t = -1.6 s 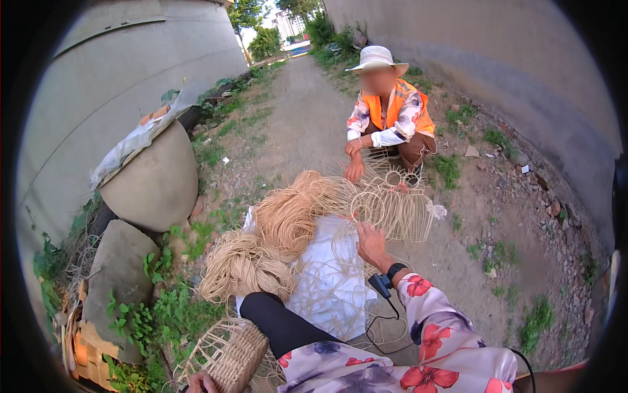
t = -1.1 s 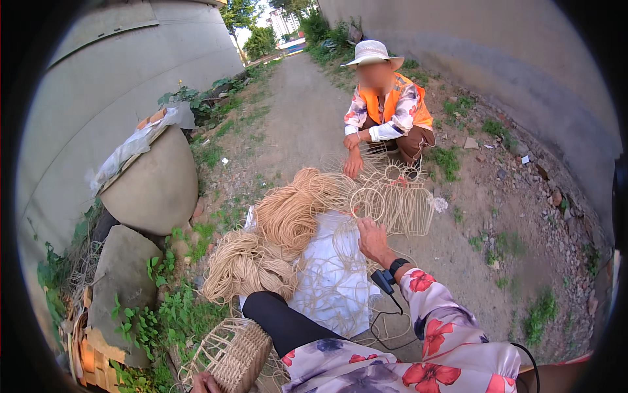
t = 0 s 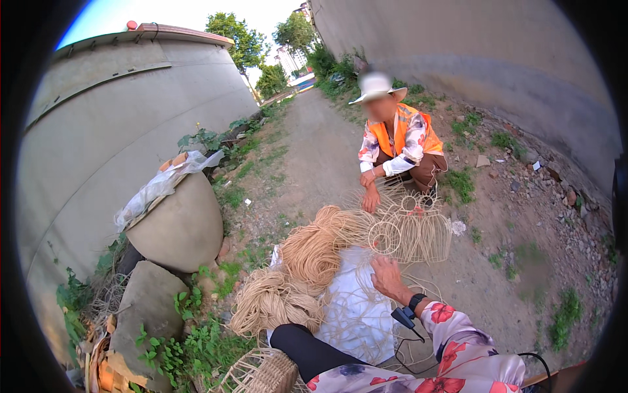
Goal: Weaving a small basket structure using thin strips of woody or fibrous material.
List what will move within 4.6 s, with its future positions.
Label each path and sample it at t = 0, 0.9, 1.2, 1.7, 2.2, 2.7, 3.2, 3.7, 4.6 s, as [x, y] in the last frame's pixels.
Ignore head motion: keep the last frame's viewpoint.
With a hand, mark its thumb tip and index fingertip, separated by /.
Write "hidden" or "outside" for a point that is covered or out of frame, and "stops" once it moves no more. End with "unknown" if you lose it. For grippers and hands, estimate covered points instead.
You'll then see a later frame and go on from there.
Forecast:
partly woven small basket: [262, 373] [258, 382] [258, 381] [258, 382] [259, 382] [258, 381] [261, 378] [259, 376] [241, 385]
right hand: [374, 276]/[372, 262] [327, 215]/[332, 184] [298, 154]/[312, 134] [402, 268]/[350, 277] [341, 335]/[309, 345] [312, 374]/[305, 377] [313, 372]/[306, 375] [312, 369]/[306, 372] outside

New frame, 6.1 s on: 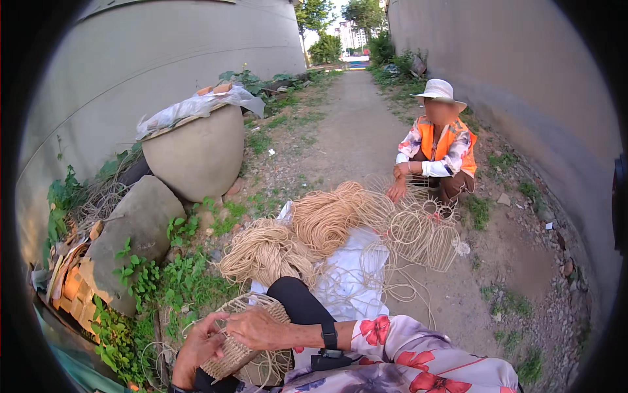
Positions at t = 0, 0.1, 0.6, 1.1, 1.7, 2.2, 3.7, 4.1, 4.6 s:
partly woven small basket: [243, 339] [247, 334] [248, 329] [245, 331] [249, 329] [252, 328] stops
left hand: [224, 339]/[227, 318] [226, 337]/[230, 316] [230, 338]/[230, 312] [230, 333]/[229, 308] [232, 324]/[237, 302] [227, 324]/[234, 304] [224, 335]/[217, 322] [225, 340]/[219, 329] [228, 338]/[221, 334]
right hand: [236, 334]/[239, 332] [236, 333]/[240, 332] [235, 331]/[238, 329] [236, 333]/[240, 330] [241, 336]/[239, 331] [232, 341]/[230, 338] [237, 339]/[230, 332] [308, 269]/[307, 254] [356, 229]/[362, 212]

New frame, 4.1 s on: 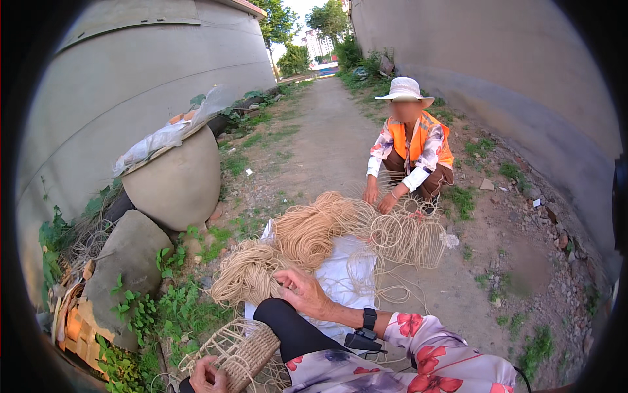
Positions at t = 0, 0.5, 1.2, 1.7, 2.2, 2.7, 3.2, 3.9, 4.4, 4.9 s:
left hand: [219, 369]/[212, 360] [220, 367]/[213, 364] [216, 368]/[209, 362] [215, 369]/[209, 365] [215, 367]/[211, 364] [214, 369]/[210, 364] [214, 369]/[211, 365] [203, 376]/[200, 372] [186, 387]/[183, 382] [186, 378]/[181, 371]
right hand: [283, 291]/[278, 277] [323, 246]/[326, 229] [319, 259]/[322, 241] [328, 255]/[337, 228] [482, 271]/[513, 220] [490, 297]/[526, 236] [494, 310]/[532, 246] [463, 310]/[493, 243] [296, 266]/[298, 243] [307, 209]/[318, 182]

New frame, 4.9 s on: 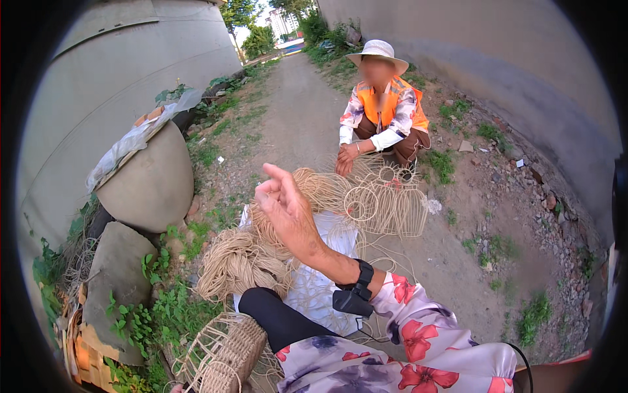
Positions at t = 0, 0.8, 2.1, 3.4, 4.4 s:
left hand: [185, 391]/[180, 384] outside/[174, 384] [174, 387]/[173, 377] [201, 391]/[194, 392] [203, 384]/[199, 381]
right hand: [258, 199]/[268, 166] [260, 236]/[265, 215] [241, 164]/[255, 155] [219, 320]/[192, 324] [253, 322]/[243, 313]

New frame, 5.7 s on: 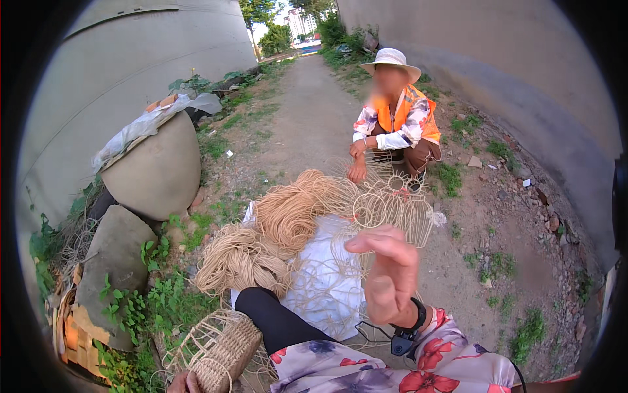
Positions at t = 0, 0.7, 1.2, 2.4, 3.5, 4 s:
partly woven small basket: [220, 349] [210, 355] [210, 358] [219, 350] stops
tan weaving strand: hidden hidden [237, 383] [221, 341] [251, 308] [285, 304]
left hand: [190, 375]/[190, 375] [195, 373]/[193, 368] [198, 370]/[197, 368] [204, 362]/[205, 364] [205, 353]/[199, 352] [201, 362]/[195, 358]
right hand: [374, 283]/[372, 234] [240, 354]/[242, 337] [231, 355]/[241, 348] [223, 337]/[224, 340] [253, 302]/[247, 302] [311, 232]/[313, 228]

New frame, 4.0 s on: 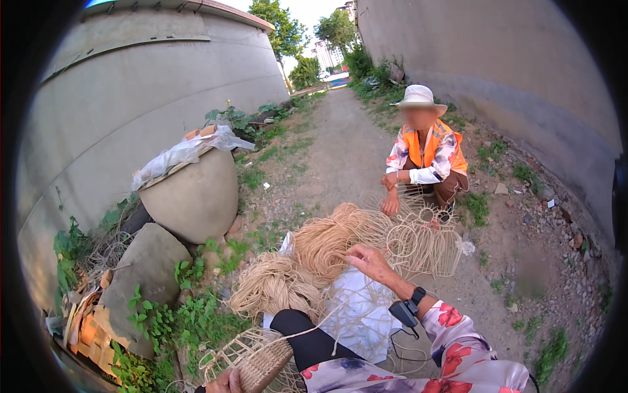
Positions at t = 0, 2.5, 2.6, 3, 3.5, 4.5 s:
partly woven small basket: [252, 361] [270, 348] [262, 352] [266, 344] [224, 369] [238, 378]
tan weaving strand: [320, 324] [312, 334] [302, 338] [304, 333] [190, 388] [232, 364]
left hand: [233, 372]/[226, 369] [228, 388]/[223, 385] [225, 389]/[218, 387] [214, 382]/[208, 384] outside/[171, 392] [226, 371]/[228, 354]
right hand: [348, 260]/[349, 256] outside/[192, 380] outside/[191, 382] [228, 387]/[204, 364] [223, 375]/[214, 363] [245, 364]/[247, 362]

